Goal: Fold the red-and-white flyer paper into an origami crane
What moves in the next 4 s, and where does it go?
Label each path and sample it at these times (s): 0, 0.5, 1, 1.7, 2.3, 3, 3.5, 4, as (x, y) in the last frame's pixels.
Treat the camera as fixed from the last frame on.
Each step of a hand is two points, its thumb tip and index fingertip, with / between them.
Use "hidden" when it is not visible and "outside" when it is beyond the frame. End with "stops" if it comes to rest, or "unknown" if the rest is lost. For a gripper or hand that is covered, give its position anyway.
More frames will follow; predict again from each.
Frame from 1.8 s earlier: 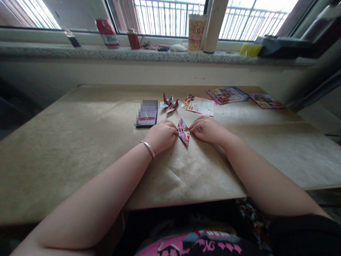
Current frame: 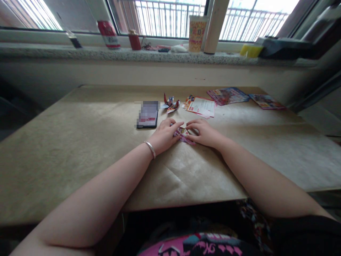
left hand: (180, 136)/(183, 124) (180, 132)/(184, 125) (181, 133)/(184, 132) (177, 133)/(182, 135) (178, 133)/(177, 135) (181, 137)/(180, 139) (181, 134)/(179, 128) (180, 134)/(181, 131)
right hand: (186, 136)/(184, 131) (189, 133)/(187, 129) (193, 132)/(190, 132) (190, 132)/(186, 133) (188, 136)/(184, 138) stops

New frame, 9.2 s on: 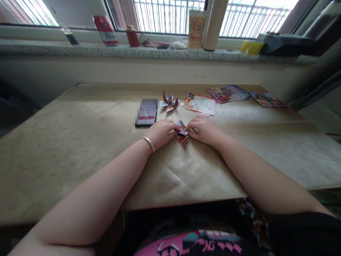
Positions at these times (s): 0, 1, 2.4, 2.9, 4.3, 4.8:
partly folded flyer paper: (183, 134) (183, 133) (184, 130) (187, 129) stops
left hand: (177, 133)/(180, 132) (177, 133)/(180, 136) (179, 137)/(182, 132) (184, 141)/(186, 128) (183, 141)/(186, 132) (183, 140)/(187, 132)
right hand: (188, 133)/(186, 133) (190, 134)/(186, 135) (189, 134)/(184, 126) (193, 127)/(186, 127) (195, 126)/(189, 125) (204, 127)/(200, 129)

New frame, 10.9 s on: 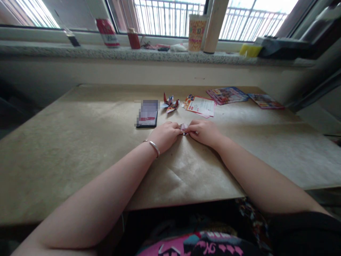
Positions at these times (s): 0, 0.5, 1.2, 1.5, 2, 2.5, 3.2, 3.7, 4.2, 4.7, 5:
left hand: (176, 135)/(183, 134) (176, 136)/(183, 135) (177, 135)/(180, 136) (177, 135)/(179, 136) (177, 135)/(177, 137) (177, 134)/(180, 132) (181, 135)/(182, 131) (182, 137)/(183, 129) (181, 134)/(183, 134) stops

